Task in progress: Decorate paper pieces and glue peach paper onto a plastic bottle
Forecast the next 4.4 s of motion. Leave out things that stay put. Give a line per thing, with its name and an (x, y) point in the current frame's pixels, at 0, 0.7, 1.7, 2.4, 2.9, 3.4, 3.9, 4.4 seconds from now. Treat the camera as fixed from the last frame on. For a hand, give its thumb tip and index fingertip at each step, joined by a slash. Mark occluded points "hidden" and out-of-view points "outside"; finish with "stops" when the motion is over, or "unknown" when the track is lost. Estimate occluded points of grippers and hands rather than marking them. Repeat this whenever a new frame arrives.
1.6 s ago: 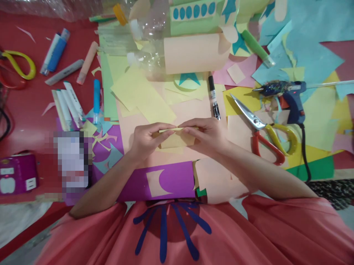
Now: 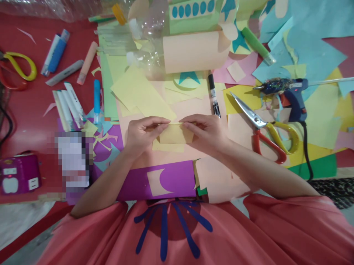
left hand: (167, 125)/(169, 123) (173, 129)/(174, 127) (174, 131)/(177, 126) (173, 128)/(176, 125) (173, 127)/(171, 129) (173, 127)/(171, 129) (171, 126)/(171, 127) (170, 125)/(171, 120)
right hand: (182, 125)/(176, 127) (181, 128)/(175, 129) (180, 128)/(178, 129) (180, 129)/(179, 127) (181, 127)/(179, 126) (181, 129)/(180, 125) (182, 125)/(181, 124) (182, 125)/(183, 123)

